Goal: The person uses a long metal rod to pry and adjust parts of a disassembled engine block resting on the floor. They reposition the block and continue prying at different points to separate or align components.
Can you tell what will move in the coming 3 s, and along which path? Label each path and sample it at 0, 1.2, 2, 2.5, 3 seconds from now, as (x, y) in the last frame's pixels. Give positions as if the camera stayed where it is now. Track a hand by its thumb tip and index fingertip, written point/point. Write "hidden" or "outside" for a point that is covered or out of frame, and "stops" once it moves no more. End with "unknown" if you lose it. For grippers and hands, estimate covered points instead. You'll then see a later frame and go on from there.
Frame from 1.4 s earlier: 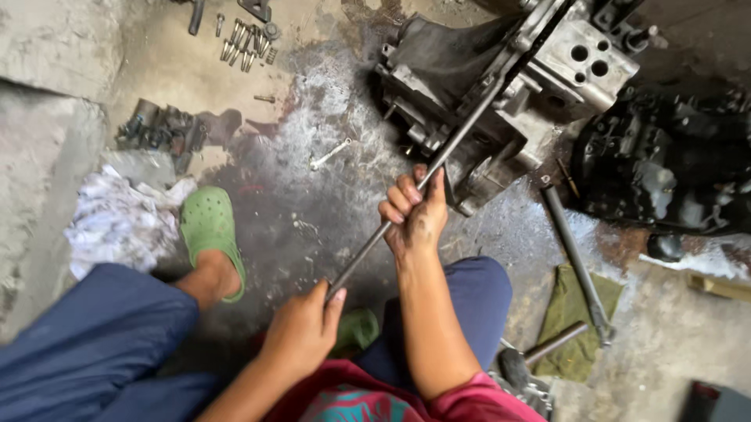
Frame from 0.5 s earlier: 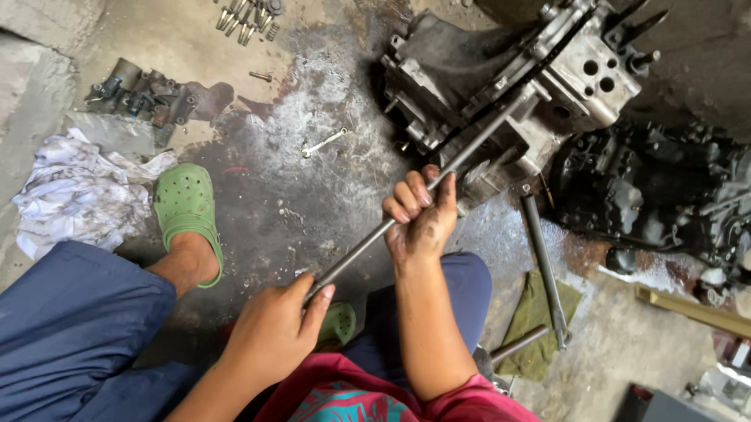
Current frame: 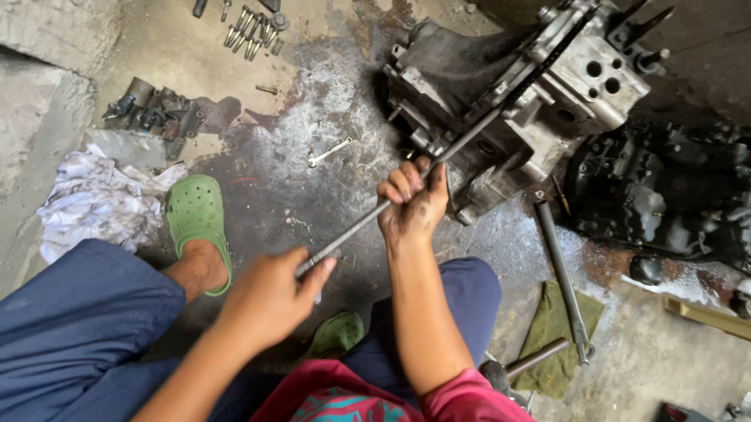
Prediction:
long steel pry rod: (399, 193) (394, 205) (359, 130) (357, 117) (354, 101)
left hand: (333, 262)/(303, 274) (326, 274)/(297, 291) unknown
right hand: (439, 156)/(419, 163) (426, 168)/(413, 176) (397, 116)/(381, 112) unknown

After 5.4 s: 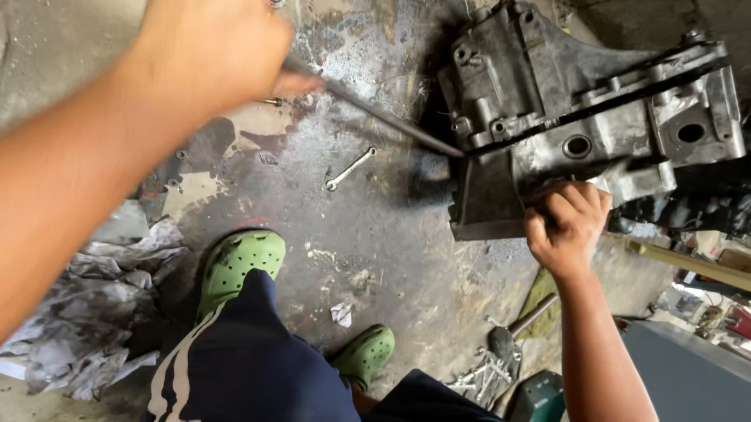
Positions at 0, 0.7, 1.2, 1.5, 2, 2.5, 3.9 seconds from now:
long steel pry rod: hidden (371, 193) (358, 198) (368, 187) (403, 204) (439, 233) (381, 227)
right hand: (534, 208)/(542, 208) (398, 204)/(392, 204) (392, 178)/(378, 184) (406, 173)/(394, 181) (436, 172)/(427, 185) (461, 194)/(450, 198) (388, 259)/(361, 274)

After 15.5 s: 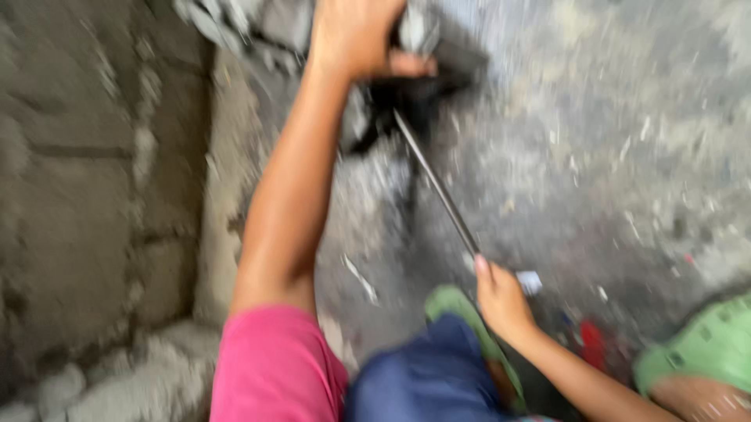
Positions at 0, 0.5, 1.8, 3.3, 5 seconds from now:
long steel pry rod: (444, 197) (495, 168) (368, 252) (356, 248) (257, 336)
gray metal engine block casing: (346, 47) (364, 60) (364, 60) (353, 63) (333, 220)
left hand: (429, 74)/(406, 3) (378, 122)/(332, 102) (369, 302)/(370, 309) (351, 328)/(361, 334) outside
right hand: (495, 259)/(489, 266) (544, 232)/(557, 264) outside outside (352, 14)/outside

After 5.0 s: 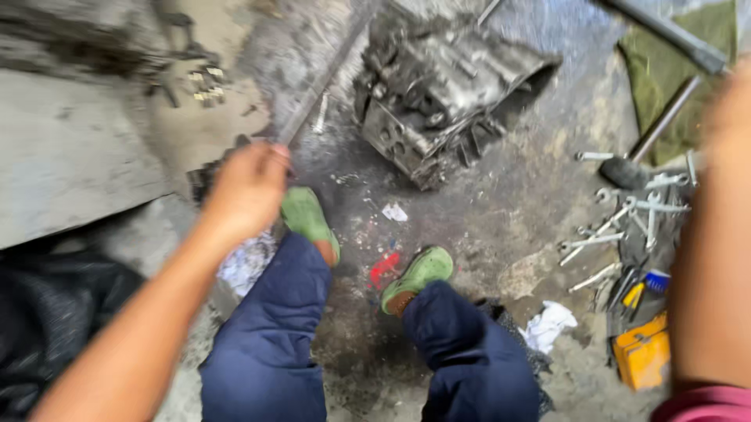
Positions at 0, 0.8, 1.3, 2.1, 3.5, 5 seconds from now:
long steel pry rod: (319, 82) (320, 140) (394, 104) (345, 156) (316, 304) (334, 315)
steel pry bar with bent end: (489, 11) (489, 11) (473, 34) (448, 70) (399, 213) (435, 174)
left hand: (282, 149)/(281, 166) (284, 225)/(280, 238) (381, 204)/(376, 233) (327, 241)/(318, 258) (295, 356)/(294, 372) (333, 370)/(326, 359)
right hand: (621, 61)/outside (496, 16)/(509, 14) unknown

